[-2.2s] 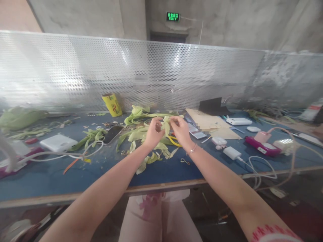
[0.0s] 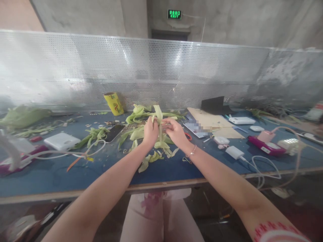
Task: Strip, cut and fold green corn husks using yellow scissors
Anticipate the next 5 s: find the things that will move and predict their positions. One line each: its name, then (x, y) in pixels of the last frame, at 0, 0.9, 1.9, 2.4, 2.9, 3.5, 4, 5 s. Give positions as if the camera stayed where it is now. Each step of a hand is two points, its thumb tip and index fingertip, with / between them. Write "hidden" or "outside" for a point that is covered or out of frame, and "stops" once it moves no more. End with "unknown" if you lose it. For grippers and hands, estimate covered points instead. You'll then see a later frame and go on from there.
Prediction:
pale green corn husk strip: (159, 120) (161, 123) (161, 122) (163, 120) (164, 121) (164, 122) (165, 122) (167, 124)
left hand: (155, 122)/(158, 121) (157, 127)/(165, 118) (161, 122)/(161, 121) (161, 126)/(165, 122) (161, 127)/(167, 124) (161, 126)/(165, 124) (161, 128)/(166, 124) (171, 126)/(167, 126)
right hand: (166, 130)/(161, 122) (164, 125)/(164, 127) (165, 130)/(161, 126) (166, 123)/(167, 123) (168, 124)/(169, 125) (167, 123)/(167, 125) (167, 121)/(168, 124) (167, 124)/(167, 127)

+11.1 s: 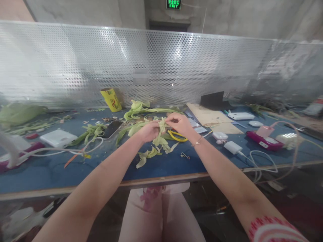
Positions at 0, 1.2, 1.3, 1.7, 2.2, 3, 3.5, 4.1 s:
pale green corn husk strip: (163, 124) (162, 125) (162, 125) (164, 124) (164, 123) (168, 120) stops
left hand: (164, 125)/(168, 122) (162, 125)/(162, 120) (163, 125)/(163, 120) (164, 124)/(161, 122) (162, 122)/(158, 119) (165, 122)/(162, 116) (165, 122)/(162, 116) (169, 123)/(166, 122)
right hand: (166, 122)/(165, 123) (167, 121)/(164, 123) (167, 121)/(164, 123) (167, 122)/(165, 123) (167, 120)/(166, 118) (173, 111)/(174, 112) unknown

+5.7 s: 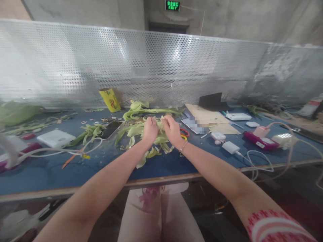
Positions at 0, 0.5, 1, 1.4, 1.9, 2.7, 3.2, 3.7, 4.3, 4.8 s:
left hand: (155, 117)/(154, 123) (156, 115)/(155, 121) (156, 115)/(155, 120) (157, 116)/(157, 120) (163, 118)/(162, 123) (156, 114)/(156, 119) (158, 115)/(158, 119) (165, 127)/(164, 120) (162, 122)/(157, 116) (160, 123)/(160, 115)
right hand: (163, 120)/(161, 122) (166, 117)/(166, 120) (170, 113)/(170, 117) (166, 116)/(167, 120) (166, 116)/(167, 120) (163, 122)/(168, 117) (162, 125)/(164, 126) (164, 122)/(163, 123) (167, 121)/(167, 123) (167, 122)/(165, 120)

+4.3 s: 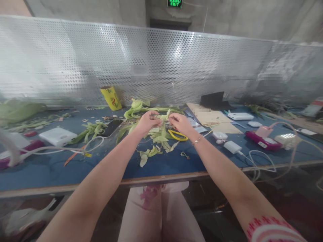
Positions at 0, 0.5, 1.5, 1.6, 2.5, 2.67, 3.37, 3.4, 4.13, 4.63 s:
left hand: (164, 120)/(159, 115) (162, 122)/(161, 114) (164, 120)/(161, 119) (165, 119)/(161, 120) (162, 120)/(161, 117) (163, 119)/(160, 118) (164, 121)/(161, 117) (164, 121)/(161, 117) (164, 118)/(159, 118) (160, 115)/(156, 120)

